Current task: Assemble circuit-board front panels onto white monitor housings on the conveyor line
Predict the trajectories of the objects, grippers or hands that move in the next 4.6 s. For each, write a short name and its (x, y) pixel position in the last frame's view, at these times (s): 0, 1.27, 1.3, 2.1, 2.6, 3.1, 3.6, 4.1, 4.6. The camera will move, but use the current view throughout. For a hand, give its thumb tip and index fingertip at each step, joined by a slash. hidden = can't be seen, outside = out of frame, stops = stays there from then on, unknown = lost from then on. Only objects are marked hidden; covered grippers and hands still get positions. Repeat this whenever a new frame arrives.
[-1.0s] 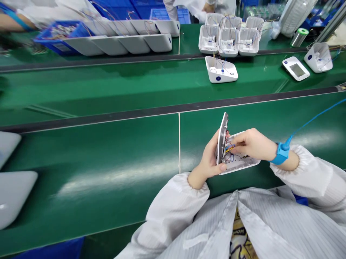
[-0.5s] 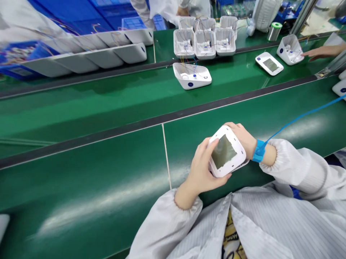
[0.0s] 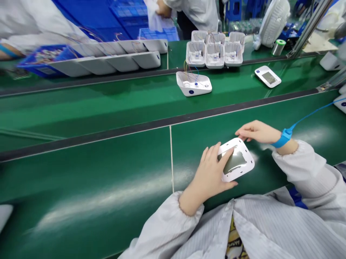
white monitor with display panel and housing: (235, 160) (228, 152) (228, 152) (230, 156) (235, 148) (237, 148) (242, 148) (243, 149) (243, 155)
left hand: (235, 185)/(233, 149) (237, 168)/(219, 144) (238, 169)/(219, 145) (215, 136)/(205, 127) (224, 130)/(214, 118) (238, 174)/(227, 144) (239, 179)/(229, 144) (236, 176)/(228, 149) (234, 175)/(223, 143)
right hand: (240, 132)/(237, 135) (251, 145)/(252, 135) (247, 151)/(246, 138) (232, 143)/(228, 132) (231, 129)/(233, 128) (218, 180)/(203, 156) (218, 179)/(203, 160) (213, 175)/(200, 151) (203, 151)/(195, 137)

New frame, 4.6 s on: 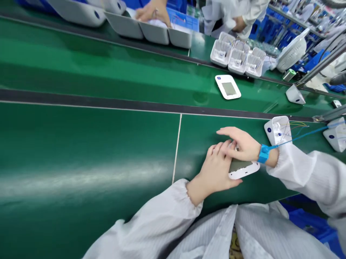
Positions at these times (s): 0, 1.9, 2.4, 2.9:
white monitor with display panel and housing: (242, 163) (232, 91) stops
front panel with screen and circuit board: (228, 87) (204, 64) (192, 128) (197, 128)
white housing with colored wires: (295, 95) (295, 95) (295, 95) (282, 82)
left hand: (240, 180)/(236, 146) (207, 127)/(204, 126) (188, 119)/(200, 115) (194, 126)/(207, 118)
right hand: (222, 149)/(215, 133) (205, 76)/(204, 69) (251, 83)/(251, 80) (291, 72)/(278, 81)

